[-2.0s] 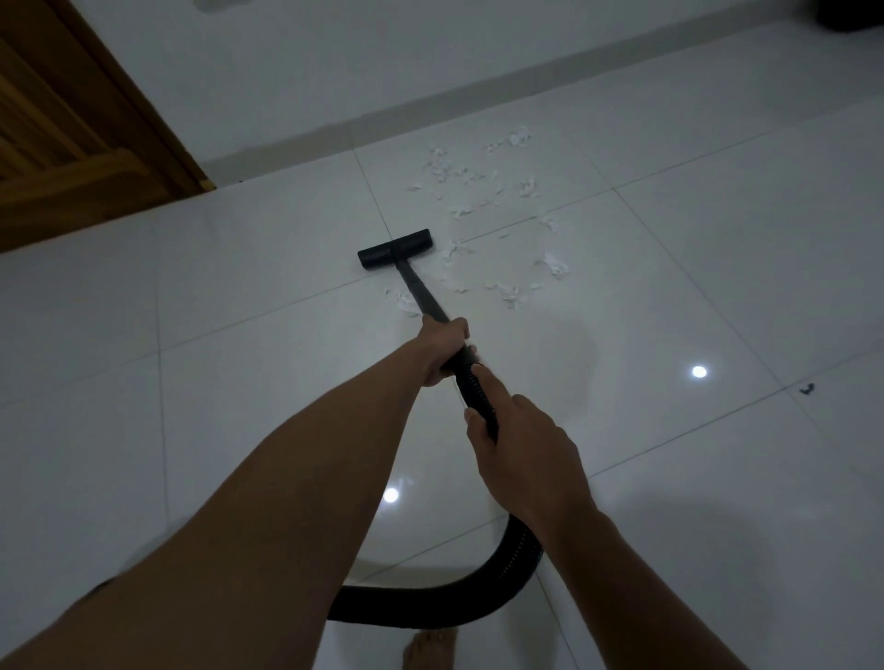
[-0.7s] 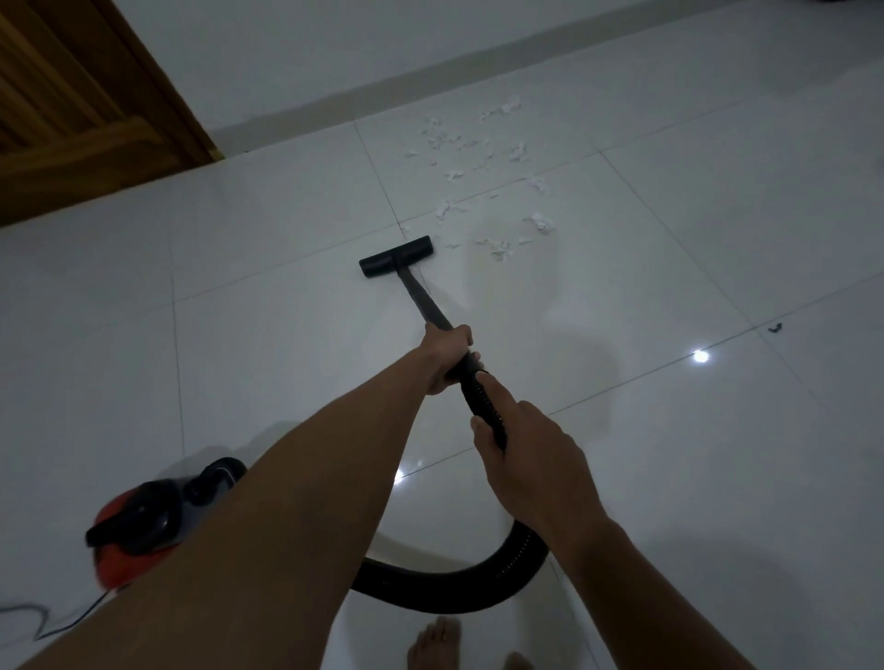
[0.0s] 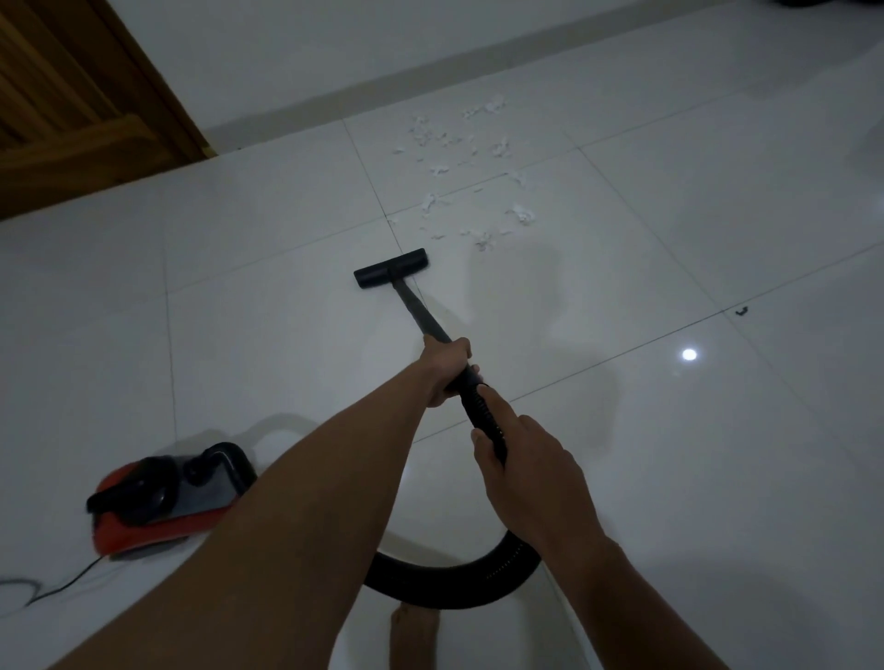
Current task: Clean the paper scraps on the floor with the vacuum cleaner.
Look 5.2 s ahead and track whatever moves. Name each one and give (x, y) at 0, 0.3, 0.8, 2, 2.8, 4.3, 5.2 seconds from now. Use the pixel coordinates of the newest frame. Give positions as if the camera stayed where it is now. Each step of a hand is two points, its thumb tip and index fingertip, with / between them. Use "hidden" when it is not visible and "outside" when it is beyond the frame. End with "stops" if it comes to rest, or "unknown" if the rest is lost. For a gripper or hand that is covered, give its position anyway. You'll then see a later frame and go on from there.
black vacuum cleaner wand with floor nozzle and hose: (432, 329) (468, 368) (532, 465) (553, 356) (542, 299) (456, 183) (471, 155)
left hand: (466, 356)/(448, 341) (504, 393)/(479, 374) (565, 484)/(536, 451) (584, 388)/(551, 364) (567, 329)/(535, 315) (483, 215)/(464, 213) (496, 189)/(476, 190)
right hand: (480, 427)/(490, 373) (531, 493)/(539, 432) (621, 640)/(627, 565) (623, 489)/(635, 431) (603, 397)/(615, 348) (488, 238)/(499, 203) (511, 200)/(519, 169)

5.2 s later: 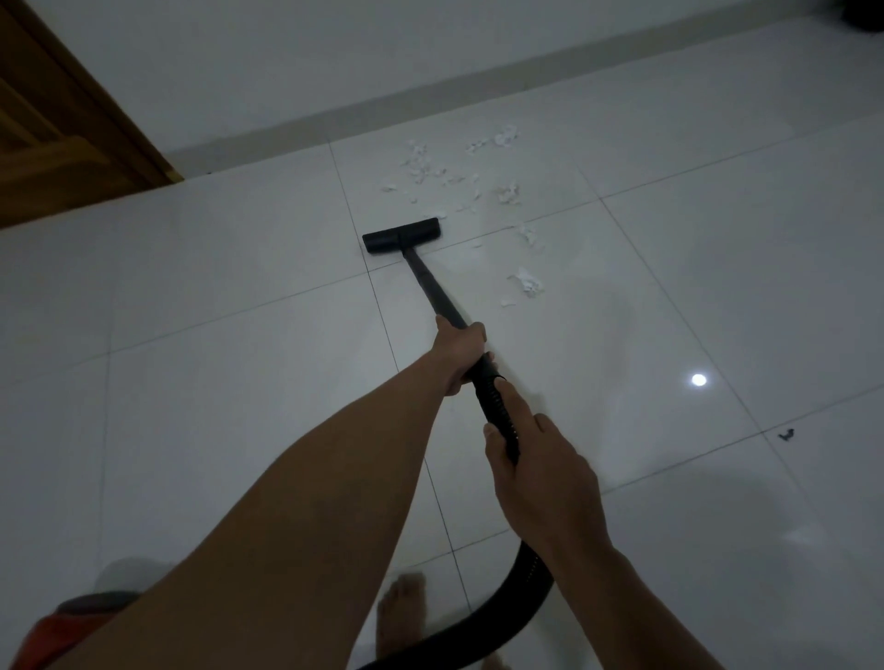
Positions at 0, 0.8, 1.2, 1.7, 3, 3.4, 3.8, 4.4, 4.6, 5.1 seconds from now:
black vacuum cleaner wand with floor nozzle and hose: (445, 308) (407, 210) (392, 182) (392, 143) (386, 75) (406, 63) (416, 72) (434, 83) (443, 93) (457, 104)
left hand: (482, 338)/(458, 323) (443, 248)/(427, 241) (425, 223)/(413, 218) (423, 184)/(412, 181) (418, 112)/(406, 116) (437, 105)/(423, 107) (446, 112)/(430, 116) (463, 122)/(444, 127) (470, 130)/(453, 134) (484, 143)/(464, 145)
right hand: (492, 423)/(507, 370) (435, 288)/(449, 246) (411, 247)/(425, 211) (413, 199)/(425, 164) (405, 107)/(415, 81) (426, 100)/(436, 75) (442, 106)/(450, 83) (466, 117)/(473, 89) (478, 126)/(484, 100) (493, 143)/(501, 111)

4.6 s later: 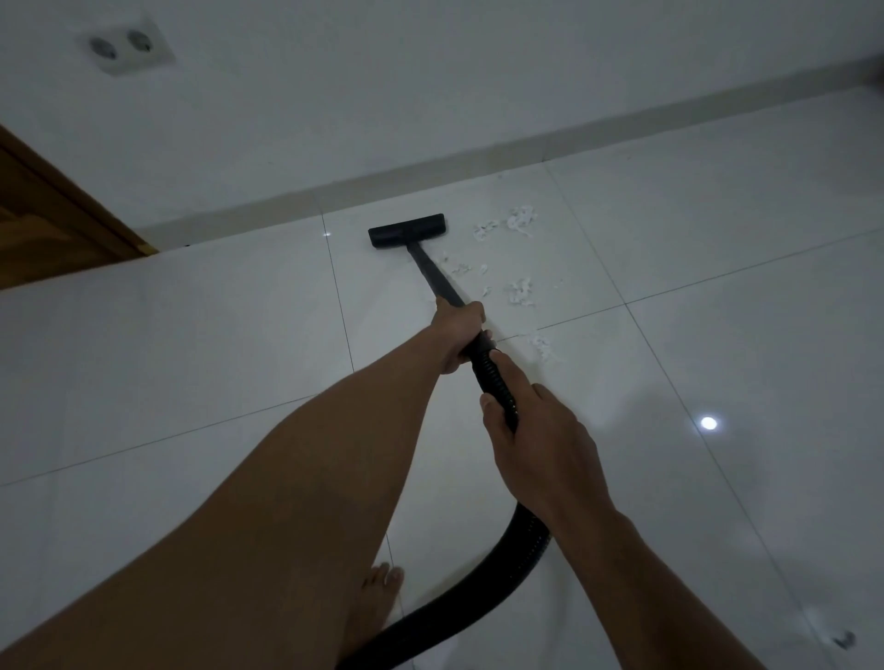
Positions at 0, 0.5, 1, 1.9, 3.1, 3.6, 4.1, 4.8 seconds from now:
black vacuum cleaner wand with floor nozzle and hose: (445, 292) (463, 313) (478, 341) (553, 468) outside outside outside outside
left hand: (479, 319)/(458, 305) (497, 341)/(471, 321) (513, 367)/(484, 346) (579, 477)/(545, 445) (654, 659)/(604, 596) outside outside outside
right hand: (490, 393)/(500, 343) (511, 427)/(523, 372) (534, 474)/(546, 413) (653, 661)/(656, 583) outside outside outside outside

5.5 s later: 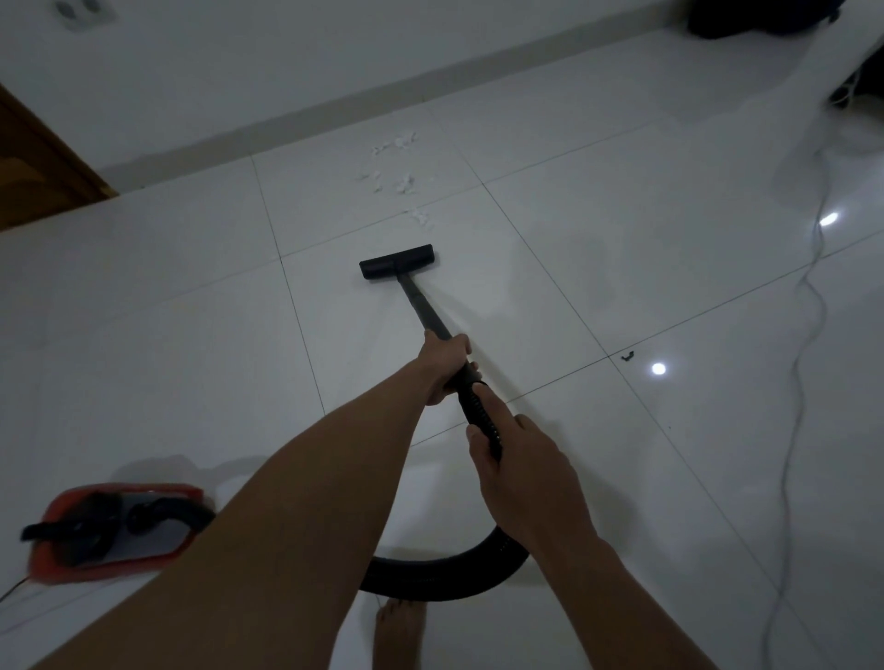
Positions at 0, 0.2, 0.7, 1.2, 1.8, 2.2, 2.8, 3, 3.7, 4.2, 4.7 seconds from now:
black vacuum cleaner wand with floor nozzle and hose: (432, 323) (434, 319) (443, 311) (467, 369) (521, 422) (576, 433) (565, 385) (550, 361) (493, 268) (490, 222) (473, 190)
left hand: (467, 351)/(454, 340) (467, 347)/(451, 335) (472, 334)/(457, 326) (499, 389)/(479, 375) (557, 445)/(519, 417) (610, 453)/(564, 426) (592, 401)/(549, 382) (578, 382)/(544, 366) (517, 297)/(500, 291) (510, 251)/(492, 250) (494, 222)/(478, 221)
right hand: (475, 424)/(481, 372) (478, 416)/(483, 366) (485, 392)/(489, 347) (533, 485)/(536, 425) (617, 580)/(619, 510) (690, 602)/(691, 530) (669, 513)/(665, 450) (641, 476)/(640, 418) (544, 343)/(549, 302) (537, 275)/(539, 242) (516, 232)/(518, 203)

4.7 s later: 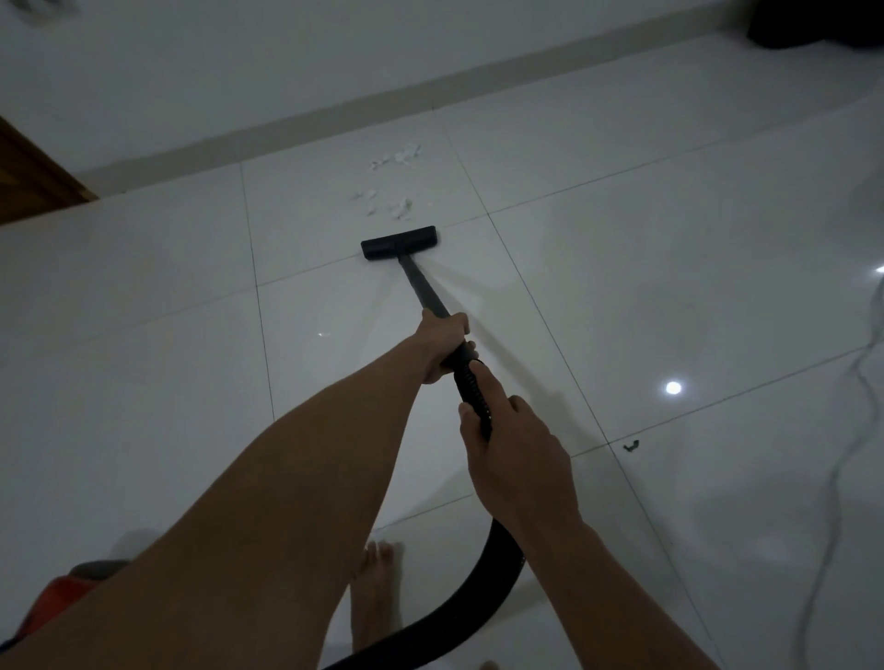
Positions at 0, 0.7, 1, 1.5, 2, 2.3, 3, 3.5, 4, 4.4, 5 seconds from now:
black vacuum cleaner wand with floor nozzle and hose: (432, 304) (376, 218) (369, 195) (368, 156) (353, 110) (338, 95) (333, 72) (352, 49) (366, 49) (382, 52) (405, 58)
left hand: (464, 331)/(449, 319) (412, 251)/(403, 247) (402, 230)/(394, 227) (399, 192)/(393, 192) (385, 149)/(380, 153) (371, 136)/(367, 139) (363, 111)/(359, 115) (381, 86)/(378, 91) (397, 83)/(392, 89) (412, 89)/(406, 96) (433, 96)/(425, 103)
right hand: (469, 403)/(478, 353) (392, 280)/(405, 243) (385, 251)/(397, 217) (386, 197)/(396, 168) (362, 144)/(373, 115) (344, 124)/(357, 98) (337, 94)/(348, 75) (360, 70)/(369, 49) (379, 68)/(386, 43) (398, 71)/(406, 48) (427, 80)/(434, 54)

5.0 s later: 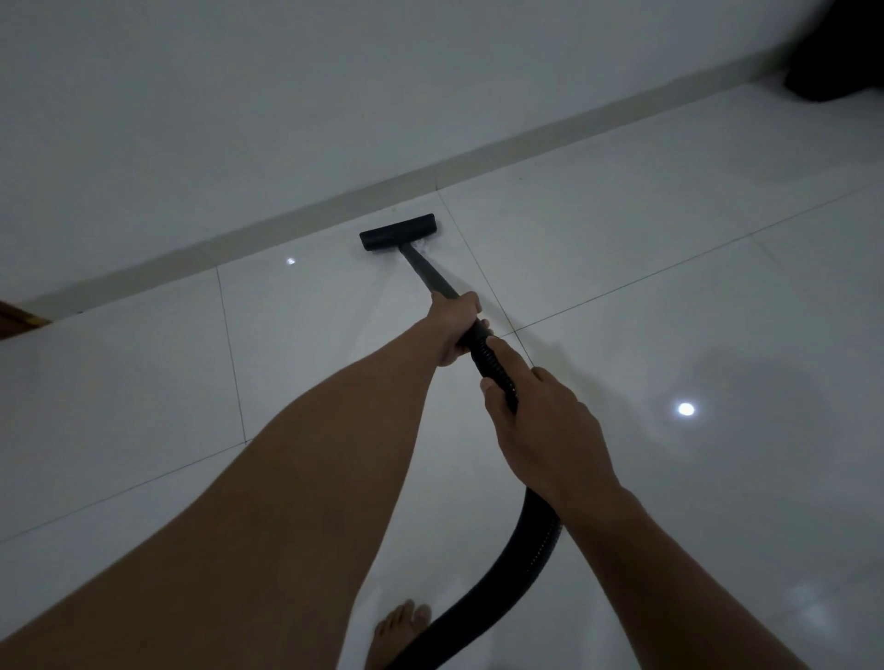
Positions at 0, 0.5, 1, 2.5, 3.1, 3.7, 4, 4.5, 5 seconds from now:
black vacuum cleaner wand with floor nozzle and hose: (441, 287) (471, 323) (499, 375) (654, 658) outside outside outside outside outside
left hand: (475, 311)/(459, 301) (505, 343)/(486, 330) (533, 388)/(508, 369) (677, 628)/(627, 570) outside outside outside outside outside
right hand: (491, 378)/(496, 327) (533, 425)/(537, 370) (579, 498)/(581, 436) outside outside outside unknown

